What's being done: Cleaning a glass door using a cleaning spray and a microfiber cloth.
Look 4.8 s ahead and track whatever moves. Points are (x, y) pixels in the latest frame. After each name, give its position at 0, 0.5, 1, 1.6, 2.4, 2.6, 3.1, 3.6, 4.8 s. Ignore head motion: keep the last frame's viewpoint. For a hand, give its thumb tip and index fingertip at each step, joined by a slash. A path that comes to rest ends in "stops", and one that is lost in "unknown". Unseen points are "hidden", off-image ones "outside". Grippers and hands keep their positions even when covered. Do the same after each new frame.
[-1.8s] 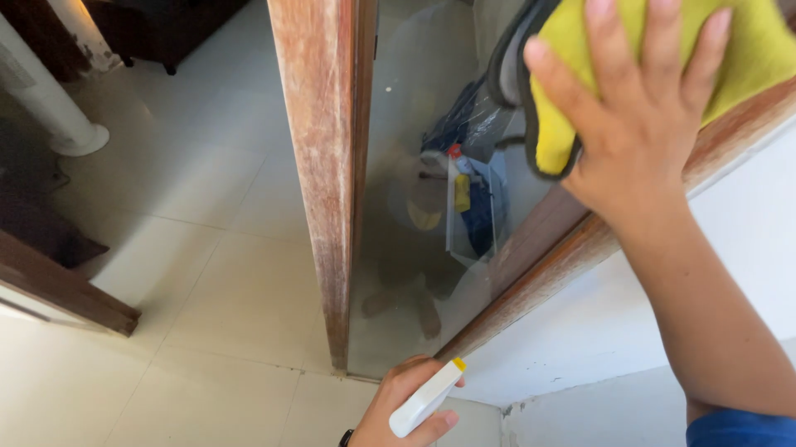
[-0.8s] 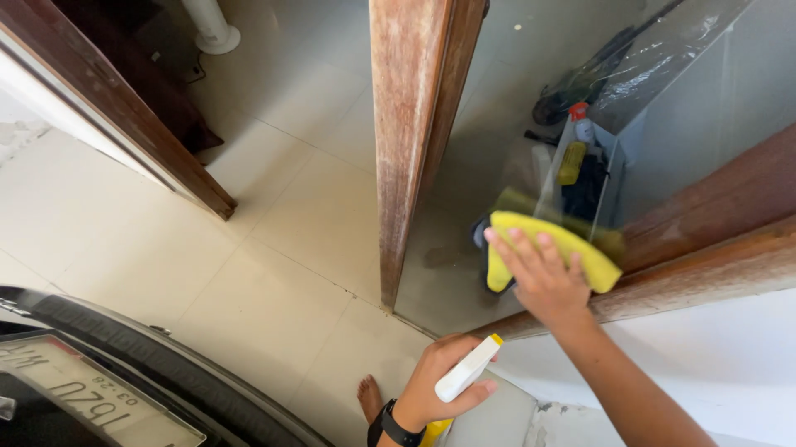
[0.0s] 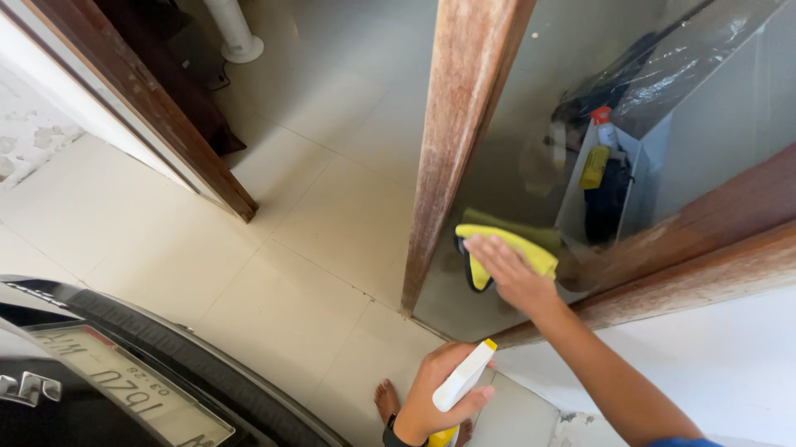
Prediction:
yellow microfiber cloth with dark trim: (504, 252) (542, 183) (484, 252) (484, 270) (545, 242) (643, 181) (546, 257) (537, 278) (610, 196)
yellow spray bottle with white trigger head: (453, 392) (438, 392) (425, 385) (438, 387) (460, 384) (472, 382) (466, 385) (469, 390) (440, 337)
left hand: (488, 394)/(487, 364) (472, 394)/(472, 361) (461, 385)/(459, 353) (472, 391)/(472, 360) (495, 387)/(496, 358) (507, 388)/(507, 359) (502, 390)/(500, 362) (503, 397)/(501, 369) (484, 344)/(484, 309)
right hand: (508, 263)/(473, 240) (512, 208)/(483, 174) (492, 266)/(458, 243) (492, 280)/(462, 259) (545, 254)/(506, 225) (594, 201)/(566, 170) (541, 266)/(508, 242) (535, 286)/(503, 259) (566, 219)/(544, 185)

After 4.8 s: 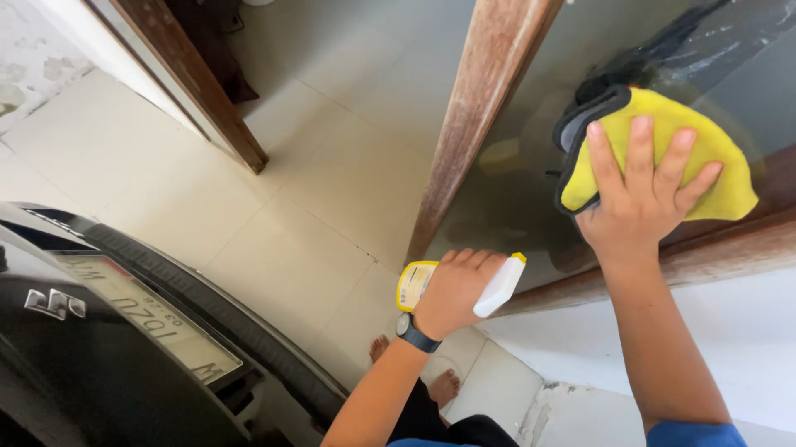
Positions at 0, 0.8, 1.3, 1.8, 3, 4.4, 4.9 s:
yellow microfiber cloth with dark trim: (652, 155) (638, 162) (516, 269) (512, 296) (579, 303) hidden hidden
yellow spray bottle with white trigger head: (458, 286) (464, 286) (465, 287) (475, 284) (468, 287) (419, 308) (422, 310)
left hand: (501, 295)/(505, 262) (509, 289)/(514, 263) (495, 286)/(501, 253) (504, 280)/(504, 247) (494, 281)/(494, 266) (440, 304)/(439, 293) (443, 300)/(438, 298)
right hand: (599, 178)/(583, 139) (588, 178)/(578, 145) (508, 294)/(486, 274) (526, 295)/(523, 288) (602, 308)/(607, 295) unknown

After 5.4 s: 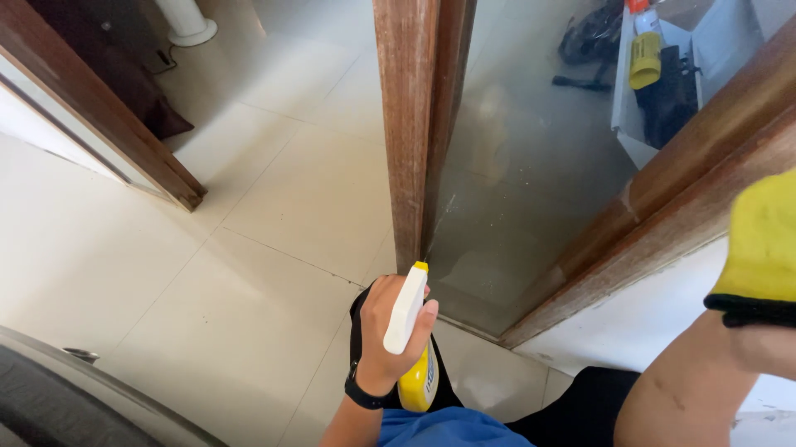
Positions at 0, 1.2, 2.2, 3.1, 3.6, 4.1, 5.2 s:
yellow microfiber cloth with dark trim: hidden (632, 170) (692, 56) (505, 230) (585, 90) (584, 54) (494, 232)
yellow spray bottle with white trigger head: (409, 335) (426, 354) (453, 350) (451, 326) (455, 331) (455, 329) (453, 337)
left hand: (432, 303)/(425, 288) (459, 331)/(453, 303) (491, 335)/(484, 306) (483, 331)/(473, 301) (490, 327)/(480, 296) stops

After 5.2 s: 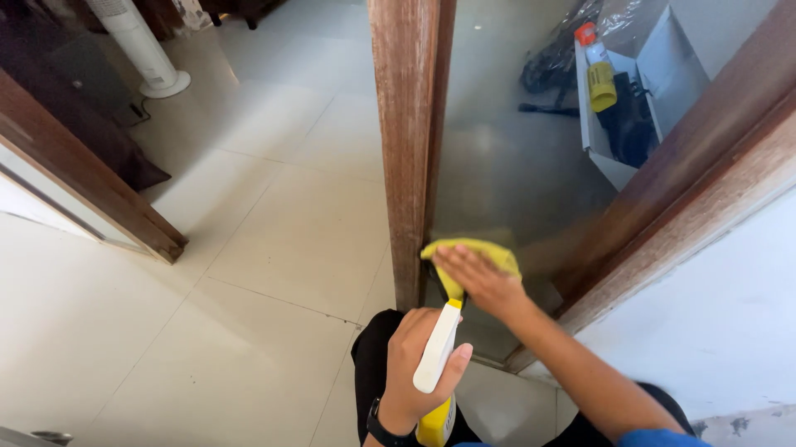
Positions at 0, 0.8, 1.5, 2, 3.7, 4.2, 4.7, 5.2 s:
yellow microfiber cloth with dark trim: (470, 263) (488, 280) (503, 271) (570, 219) (636, 69) (635, 68) (619, 72) (545, 162)
yellow spray bottle with white trigger head: (434, 370) (436, 373) (432, 365) (431, 358) (435, 343) (436, 332) (431, 327) (429, 326)
left hand: (467, 350)/(456, 323) (473, 351)/(464, 323) (464, 345)/(456, 323) (462, 339)/(454, 315) (464, 332)/(461, 305) (468, 322)/(462, 295) (463, 318)/(459, 292) (463, 315)/(458, 289)
right hand: (469, 271)/(438, 254) (493, 276)/(457, 260) (496, 271)/(468, 254) (531, 232)/(516, 206) (567, 90)/(605, 27) (584, 83)/(608, 21) (575, 86)/(595, 31) unknown

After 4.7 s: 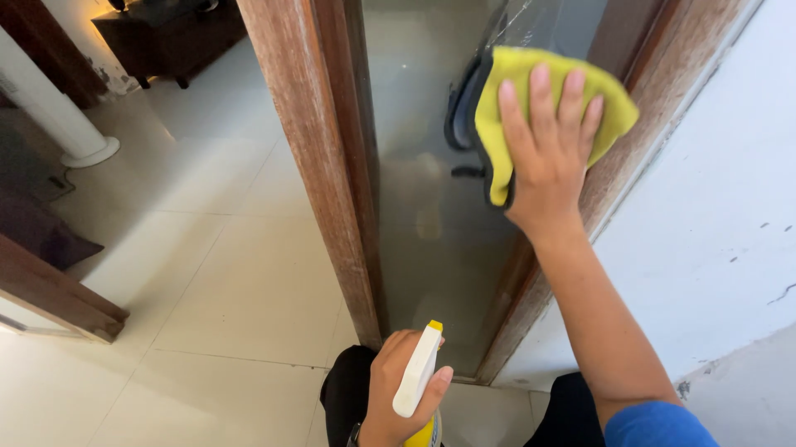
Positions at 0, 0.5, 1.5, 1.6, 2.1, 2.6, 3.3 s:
yellow microfiber cloth with dark trim: (542, 112) (494, 197) (443, 289) (447, 306) (454, 261) (456, 325) (475, 336)
yellow spray bottle with white trigger head: (417, 389) (414, 390) (402, 392) (399, 393) (393, 392) (400, 389) (422, 386)
left hand: (446, 372)/(437, 344) (446, 370)/(436, 341) (426, 364)/(414, 342) (421, 365)/(409, 343) (416, 365)/(404, 344) (420, 366)/(408, 344) (443, 364)/(432, 342)

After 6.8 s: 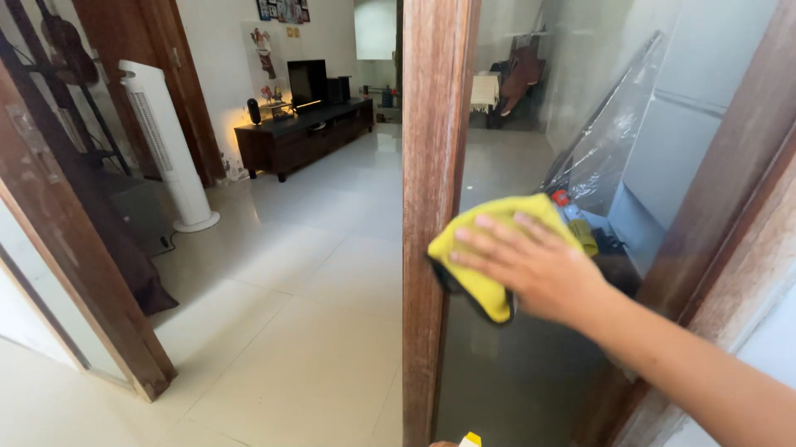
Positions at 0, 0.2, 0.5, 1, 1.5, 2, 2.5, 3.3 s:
yellow microfiber cloth with dark trim: (504, 248) (539, 133) (496, 313) (543, 215) (484, 426) (483, 410) (507, 388) (491, 416)
right hand: (512, 271)/(455, 247) (518, 181)/(475, 136) (500, 326)/(454, 300) (516, 249)/(484, 215) (488, 426)/(457, 405) (482, 414)/(456, 390) (495, 403)/(466, 378) (485, 431)/(456, 404)

